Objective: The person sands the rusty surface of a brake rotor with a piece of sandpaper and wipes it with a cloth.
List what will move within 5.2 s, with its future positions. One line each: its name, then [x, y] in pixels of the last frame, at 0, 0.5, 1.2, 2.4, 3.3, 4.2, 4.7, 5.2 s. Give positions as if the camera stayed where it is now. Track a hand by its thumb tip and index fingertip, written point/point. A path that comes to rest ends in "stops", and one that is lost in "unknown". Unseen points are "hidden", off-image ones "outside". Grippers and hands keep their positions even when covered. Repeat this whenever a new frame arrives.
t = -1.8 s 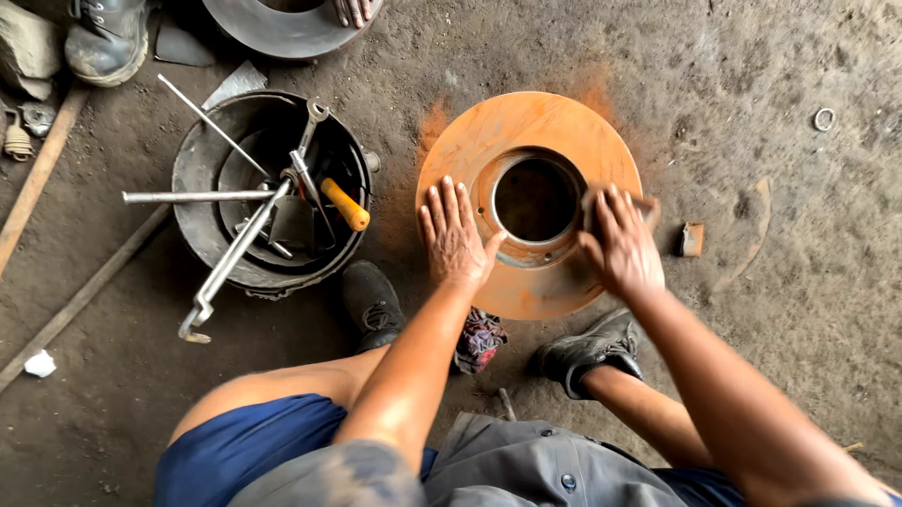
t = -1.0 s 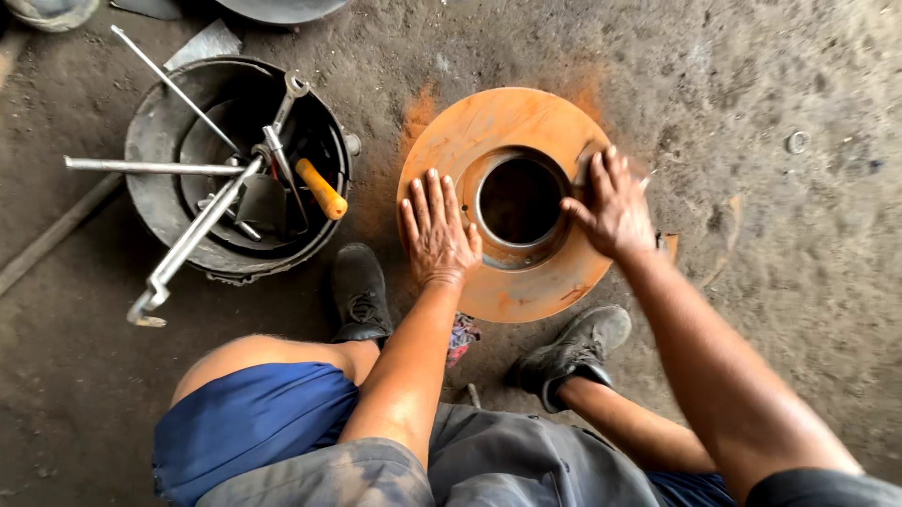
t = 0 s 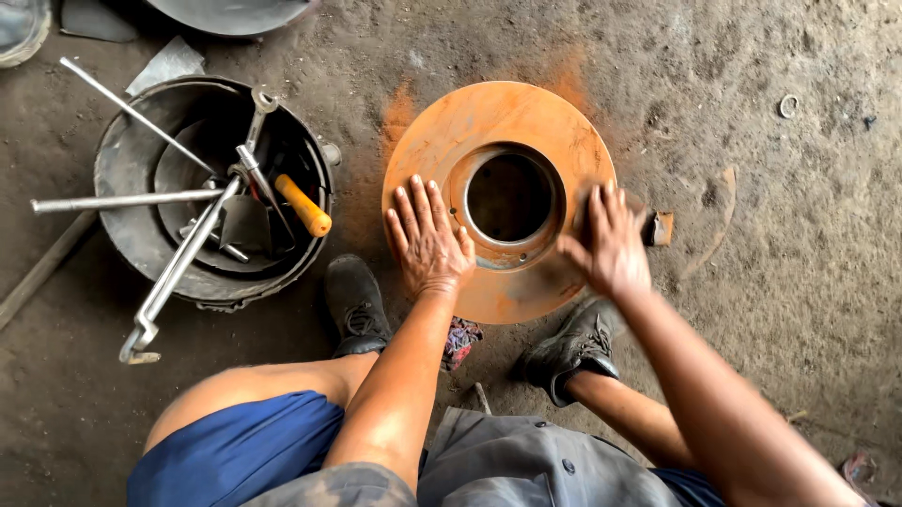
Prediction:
folded brown sandpaper: [615, 218] [593, 236] [588, 193] [582, 272] [592, 166] [579, 285] [590, 256] [593, 217]
right hand: [557, 243]/[600, 188] [541, 306]/[574, 245] [579, 205]/[601, 175] [570, 287]/[574, 246] [579, 192]/[586, 152] [567, 303]/[570, 259] [578, 275]/[586, 235] [583, 233]/[592, 192]

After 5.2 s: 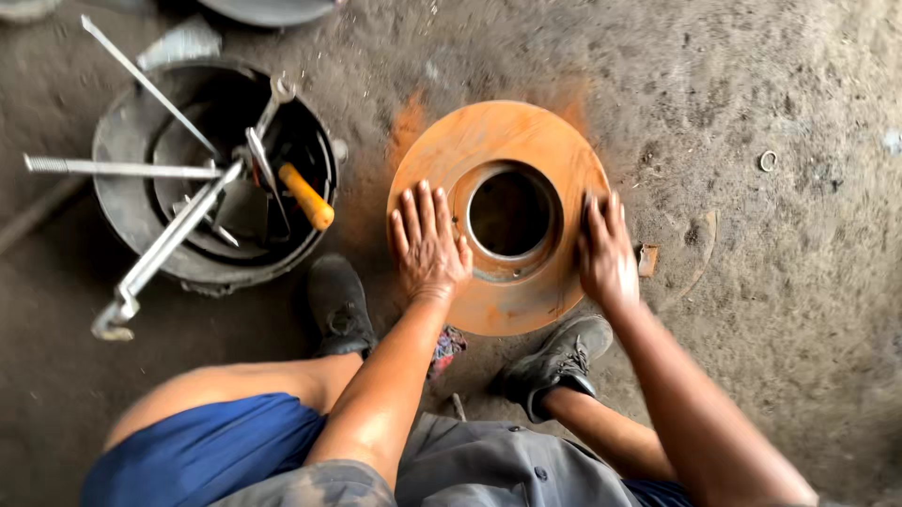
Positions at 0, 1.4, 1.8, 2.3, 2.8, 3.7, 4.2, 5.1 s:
folded brown sandpaper: [595, 223] [575, 273] [579, 188] [588, 175] [596, 191] [582, 289] [594, 241] [610, 205]
right hand: [584, 237]/[595, 199] [568, 294]/[570, 255] [573, 209]/[579, 171] [585, 200]/[589, 160] [587, 213]/[596, 174] [568, 304]/[571, 265] [575, 259]/[580, 221] [587, 225]/[597, 190]

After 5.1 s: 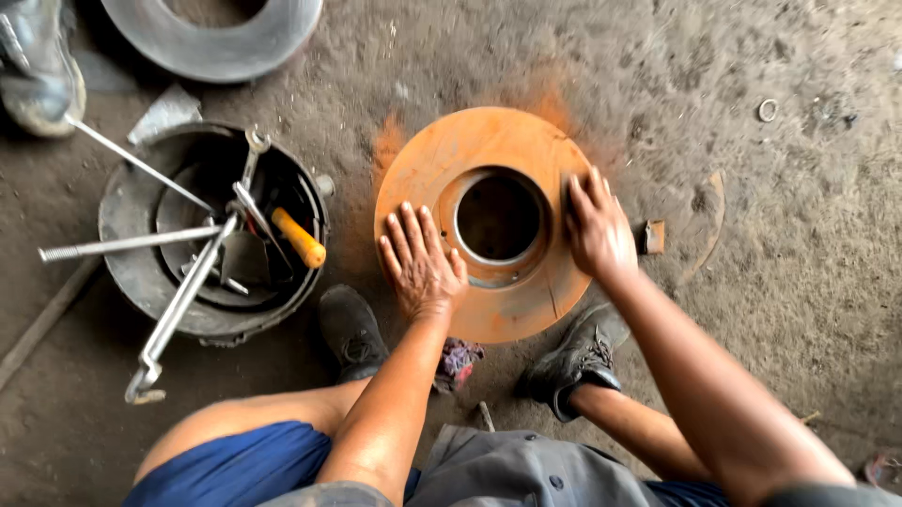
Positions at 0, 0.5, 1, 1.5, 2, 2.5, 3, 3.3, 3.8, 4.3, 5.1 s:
folded brown sandpaper: [579, 199] [558, 245] [564, 272] [586, 201] [591, 226] [593, 241] [599, 214] [585, 234] [585, 234] [585, 234] [561, 297]
left hand: [452, 251]/[420, 206] [448, 249]/[416, 206] [449, 252]/[415, 208] [457, 249]/[416, 206] [456, 286]/[414, 239] [440, 282]/[389, 239] [442, 273]/[386, 226] [402, 250]/[343, 240] [359, 261]/[368, 273] [353, 234]/[367, 247] [442, 238]/[401, 195]
right hand: [571, 218]/[575, 182] [557, 270]/[556, 228] [563, 291]/[559, 252] [567, 223]/[572, 178] [568, 244]/[584, 201] [575, 241]/[599, 199] [569, 240]/[588, 204] [608, 208]/[628, 180] [566, 161]/[566, 163] [568, 164]/[565, 170] [547, 291]/[571, 266]

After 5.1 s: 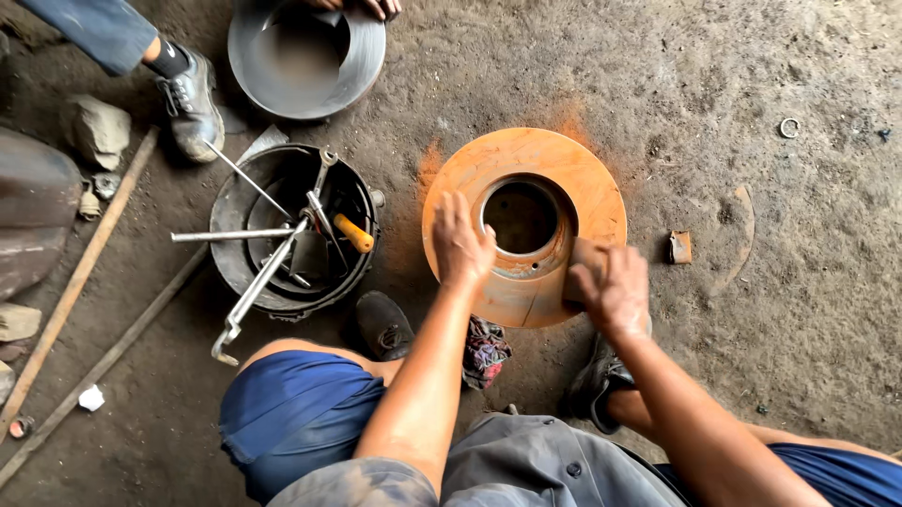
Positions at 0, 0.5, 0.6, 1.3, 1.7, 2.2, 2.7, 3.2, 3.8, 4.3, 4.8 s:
folded brown sandpaper: [589, 272] [594, 273] [594, 274] [604, 231] [600, 226] [600, 188] [604, 167] [591, 163] [593, 170] [610, 176] [603, 195]
left hand: [487, 226]/[453, 188] [501, 249]/[461, 209] [499, 247]/[459, 208] [489, 239]/[461, 200] [492, 242]/[465, 202] unknown
right hand: [578, 270]/[601, 249] [592, 302]/[583, 262] [593, 299]/[583, 259] [621, 265]/[598, 227] [613, 248]/[594, 218] [615, 209]/[599, 181] [608, 195]/[602, 166] [597, 187]/[590, 159] [589, 200]/[592, 169] [616, 195]/[618, 162] [597, 219]/[610, 188]

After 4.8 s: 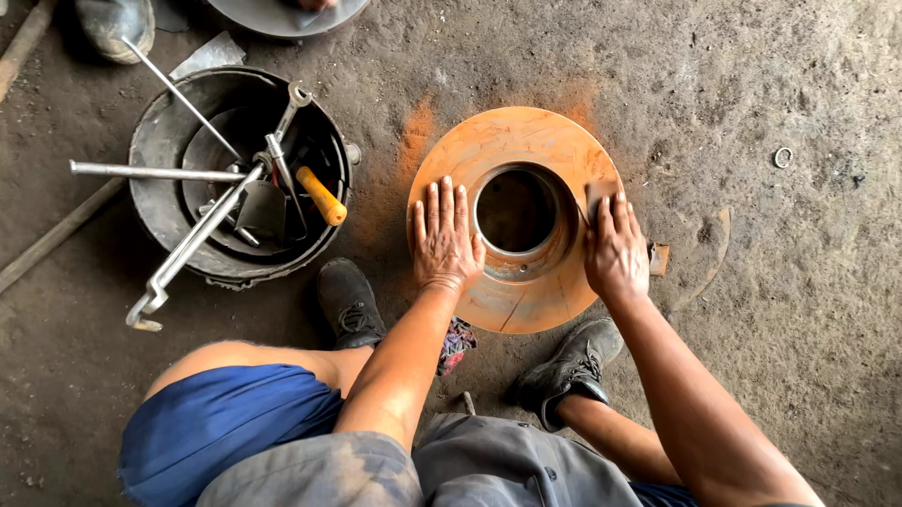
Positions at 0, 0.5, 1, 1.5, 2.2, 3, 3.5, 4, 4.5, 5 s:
folded brown sandpaper: [603, 206] [594, 165] [581, 229] [569, 273] [593, 214] [603, 194] [605, 173] [585, 206] [575, 268] [579, 286]
right hand: [589, 229]/[607, 196] [591, 193]/[599, 162] [595, 248]/[593, 213] [584, 293]/[575, 262] [595, 228]/[601, 198] [596, 214]/[606, 182] [560, 209]/[613, 171] [555, 230]/[602, 190] [544, 301]/[587, 256] [539, 326]/[590, 278]

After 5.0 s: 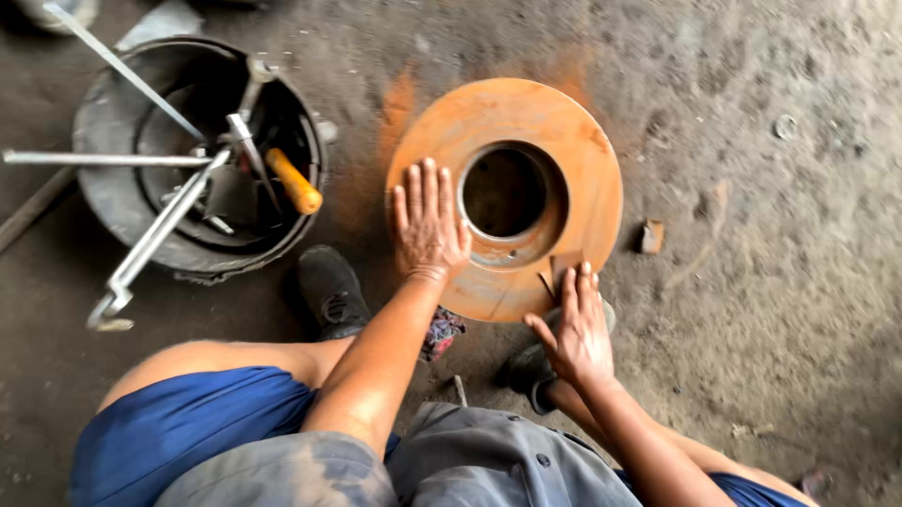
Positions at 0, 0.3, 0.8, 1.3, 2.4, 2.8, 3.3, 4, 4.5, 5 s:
folded brown sandpaper: [567, 277] [606, 161] [593, 190] [567, 260] [537, 294] [590, 185] [617, 156] [575, 208] [599, 152] [585, 169]
right hand: [525, 318]/[578, 269] [548, 198]/[616, 155] [543, 220]/[608, 174] [523, 305]/[577, 249] [502, 346]/[552, 285] [541, 227]/[600, 172] [563, 199]/[625, 156] [540, 244]/[592, 191] [548, 201]/[607, 152] [540, 216]/[598, 157]

